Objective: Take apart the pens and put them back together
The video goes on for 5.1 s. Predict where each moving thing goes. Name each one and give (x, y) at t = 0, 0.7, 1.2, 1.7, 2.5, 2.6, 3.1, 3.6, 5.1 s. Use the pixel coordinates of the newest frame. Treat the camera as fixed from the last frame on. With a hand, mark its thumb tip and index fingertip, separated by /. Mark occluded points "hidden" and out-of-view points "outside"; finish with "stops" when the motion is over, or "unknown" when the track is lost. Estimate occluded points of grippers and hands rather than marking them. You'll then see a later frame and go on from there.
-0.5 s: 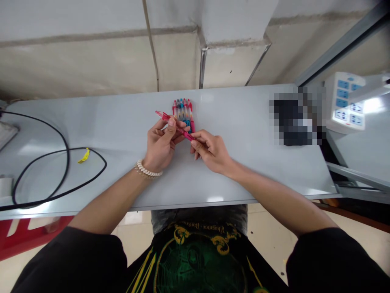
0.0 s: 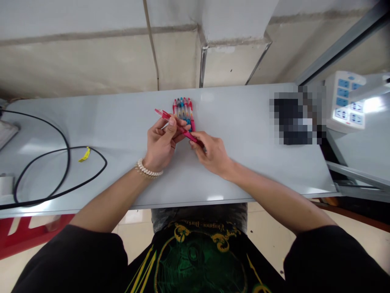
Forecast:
pink retractable pen: (177, 127) (178, 126) (176, 126) (179, 130) (180, 131) (180, 131) (179, 133) (181, 137) (181, 139)
left hand: (177, 115)/(176, 121) (180, 116)/(178, 122) (164, 108)/(170, 118) (169, 111)/(176, 122) (172, 114)/(172, 120) (171, 114)/(171, 121) (171, 115)/(171, 123) (174, 116)/(173, 122) (176, 118)/(173, 126)
right hand: (189, 141)/(188, 138) (188, 142)/(191, 149) (187, 137)/(189, 148) (184, 144)/(187, 143) (183, 146)/(188, 147) (183, 146)/(187, 148) (180, 150)/(186, 150) (178, 154)/(187, 154) (177, 155)/(188, 157)

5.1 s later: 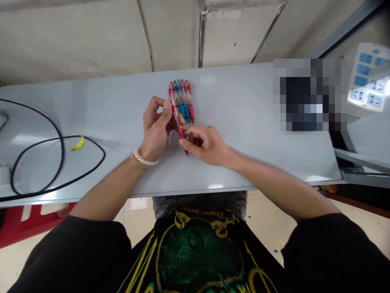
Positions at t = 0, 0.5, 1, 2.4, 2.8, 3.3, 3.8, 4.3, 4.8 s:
left hand: (171, 100)/(169, 111) (170, 101)/(171, 110) (172, 102)/(171, 112) (175, 103)/(172, 117) (171, 103)/(175, 119) (170, 102)/(173, 117) (170, 104)/(173, 118) (171, 104)/(172, 115) (171, 104)/(173, 118)

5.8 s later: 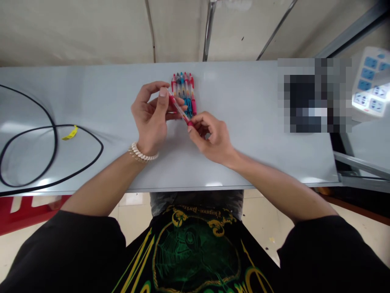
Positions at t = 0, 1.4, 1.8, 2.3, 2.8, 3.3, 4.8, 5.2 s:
pink retractable pen: (182, 113) (186, 107) (187, 105) (183, 102) (182, 102) (184, 105) (181, 105) (179, 104)
left hand: (169, 85)/(166, 88) (183, 95)/(174, 97) (179, 93)/(172, 98) (177, 88)/(170, 97) (174, 86)/(167, 96) (175, 88)/(164, 90) (173, 89)/(161, 81) (175, 88)/(166, 88)
right hand: (186, 127)/(191, 129) (195, 116)/(190, 116) (195, 111)/(192, 111) (199, 111)/(191, 108) (194, 115)/(189, 105) (191, 118)/(194, 103) (194, 115)/(192, 118) (193, 113)/(189, 116)

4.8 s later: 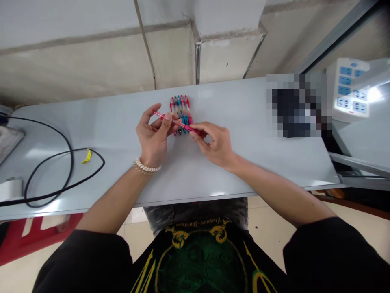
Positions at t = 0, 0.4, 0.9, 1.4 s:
pink retractable pen: (179, 124) (177, 123) (176, 124) (142, 122)
left hand: (171, 112)/(161, 106) (172, 111)/(166, 111) (174, 113)/(169, 112) (145, 107)/(142, 105)
right hand: (190, 132)/(190, 133) (189, 130)/(187, 132) (187, 133)/(185, 140) (197, 126)/(191, 119)

